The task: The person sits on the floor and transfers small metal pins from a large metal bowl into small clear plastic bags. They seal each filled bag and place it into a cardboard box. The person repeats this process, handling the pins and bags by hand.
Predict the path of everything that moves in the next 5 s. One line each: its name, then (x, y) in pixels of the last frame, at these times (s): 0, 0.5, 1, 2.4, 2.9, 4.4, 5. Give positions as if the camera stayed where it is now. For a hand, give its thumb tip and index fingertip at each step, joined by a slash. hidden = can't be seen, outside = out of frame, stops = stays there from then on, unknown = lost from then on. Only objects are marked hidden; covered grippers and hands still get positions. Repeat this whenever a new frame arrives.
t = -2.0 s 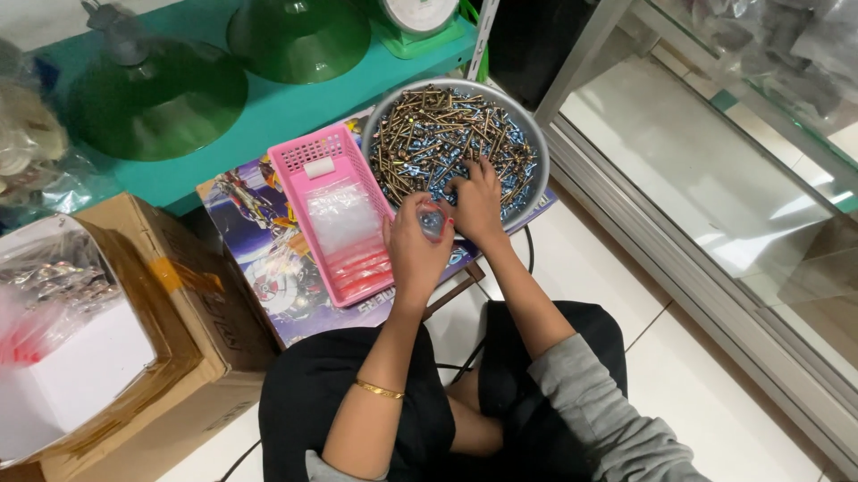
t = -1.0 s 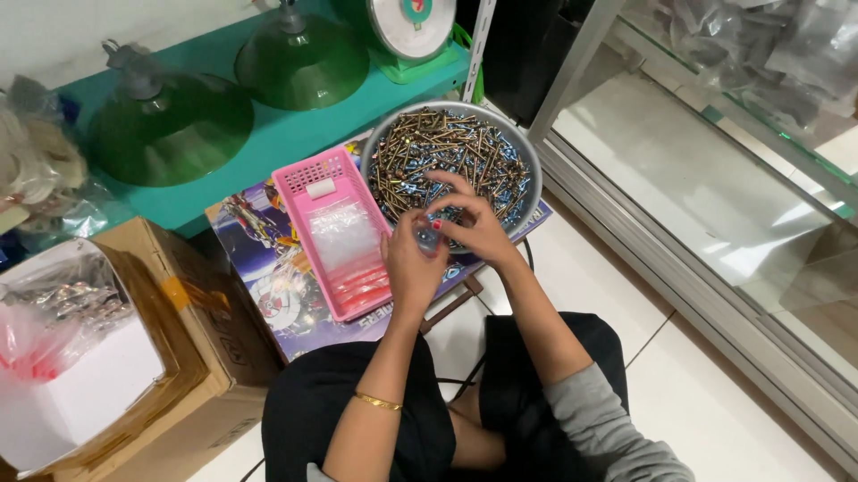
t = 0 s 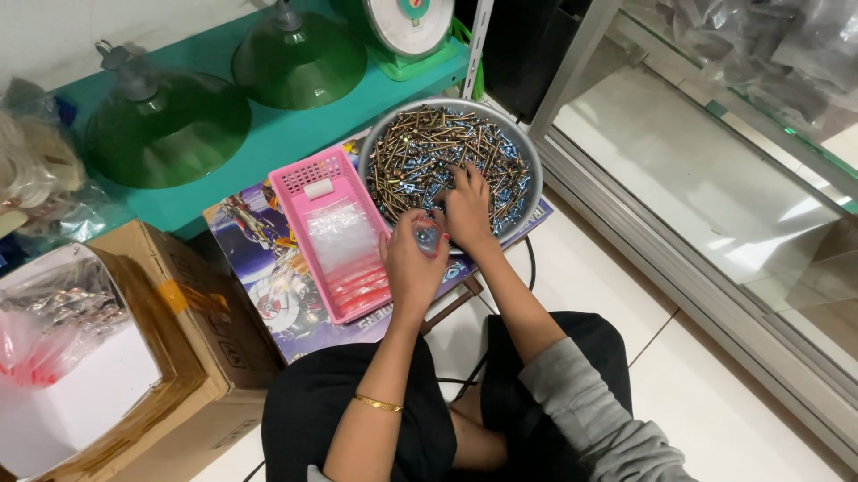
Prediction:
right hand: (435, 214)/(438, 205) (440, 214)/(444, 209) (432, 247)/(429, 231) (450, 203)/(445, 196) (438, 215)/(442, 211) (434, 216)/(435, 212) (432, 203)/(439, 209)

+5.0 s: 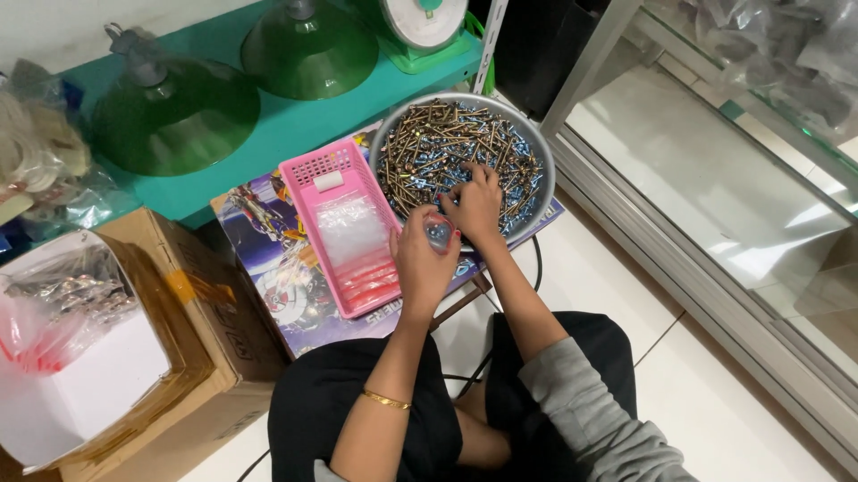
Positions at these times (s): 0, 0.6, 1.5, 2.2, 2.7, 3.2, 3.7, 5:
right hand: (443, 199)/(450, 204) (462, 189)/(459, 200) (470, 177)/(472, 176) (447, 212)/(449, 204) (453, 200)/(449, 196) (451, 215)/(446, 206) (448, 218)/(454, 202) (469, 202)/(468, 205)

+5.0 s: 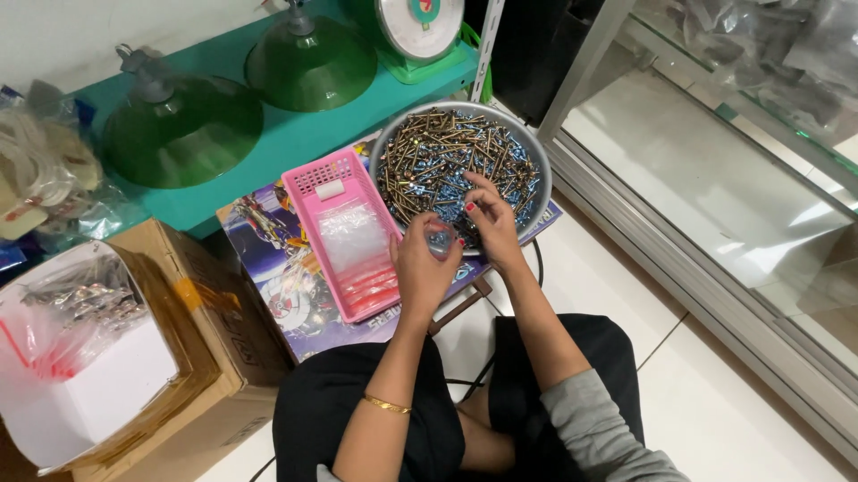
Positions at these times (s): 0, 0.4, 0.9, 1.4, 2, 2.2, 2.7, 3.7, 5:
left hand: (461, 244)/(437, 218) (459, 249)/(438, 221) (456, 247)/(436, 219) (457, 247)/(436, 218) (454, 250)/(438, 221) (453, 249)/(441, 221) (452, 249)/(440, 224) (451, 251)/(440, 224) (448, 263)/(430, 205)
right hand: (463, 206)/(462, 209) (445, 222)/(443, 222) (442, 228)/(444, 226) (446, 212)/(450, 220) (437, 219)/(444, 230) (462, 204)/(457, 213) (453, 248)/(445, 235) (460, 209)/(455, 202) (464, 245)/(439, 241)

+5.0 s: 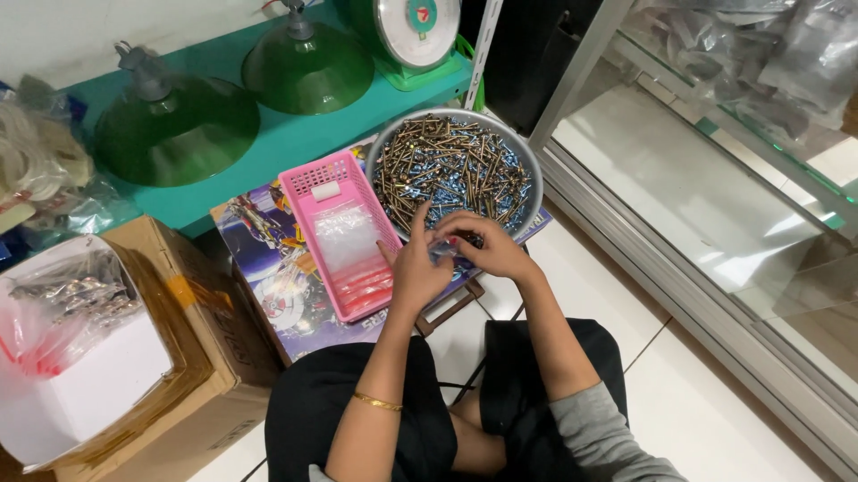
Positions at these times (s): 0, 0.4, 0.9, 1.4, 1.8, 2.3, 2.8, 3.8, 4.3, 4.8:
small clear zip bag with blue pins: (441, 250) (446, 247) (454, 238) (468, 238) (469, 239) (466, 240) (464, 246) (468, 242) (477, 239) (486, 229)
left hand: (446, 262)/(428, 205) (453, 259)/(448, 217) (460, 234)/(447, 225) (450, 233)/(449, 227) (448, 231)/(446, 227) (449, 228)/(447, 229) (454, 231)/(456, 228) (459, 228)/(460, 230) (457, 222)/(461, 230) (494, 270)/(484, 243)
right hand: (462, 244)/(437, 240) (460, 228)/(454, 228) (483, 213)/(479, 212) (491, 208)/(488, 204) (486, 214)/(484, 212) (490, 216)/(488, 215) (468, 229)/(469, 226) (483, 216)/(469, 218) (505, 209)/(483, 215) (522, 195)/(504, 189)

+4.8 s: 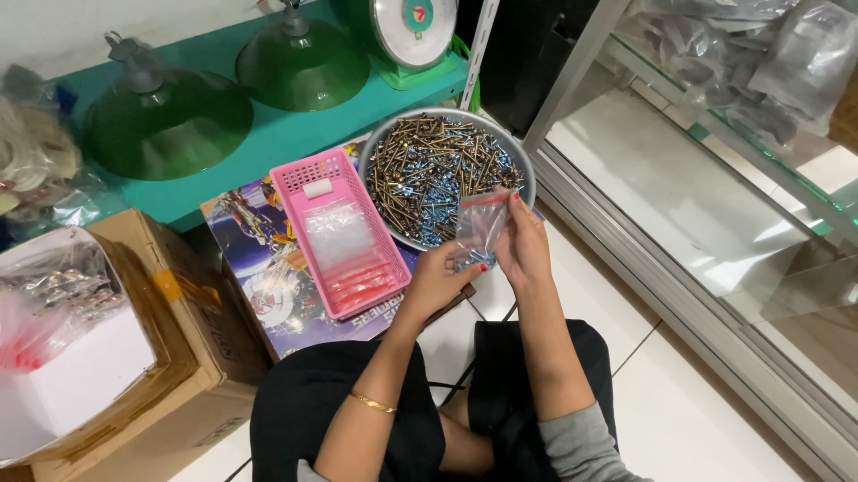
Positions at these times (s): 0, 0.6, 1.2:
small clear zip bag with blue pins: (479, 230) (436, 219) (445, 225)
left hand: (487, 271)/(477, 244) (452, 241)/(453, 230) (465, 256)/(453, 237)
right hand: (515, 197)/(497, 191) (469, 230)/(464, 234) (488, 232)/(482, 234)

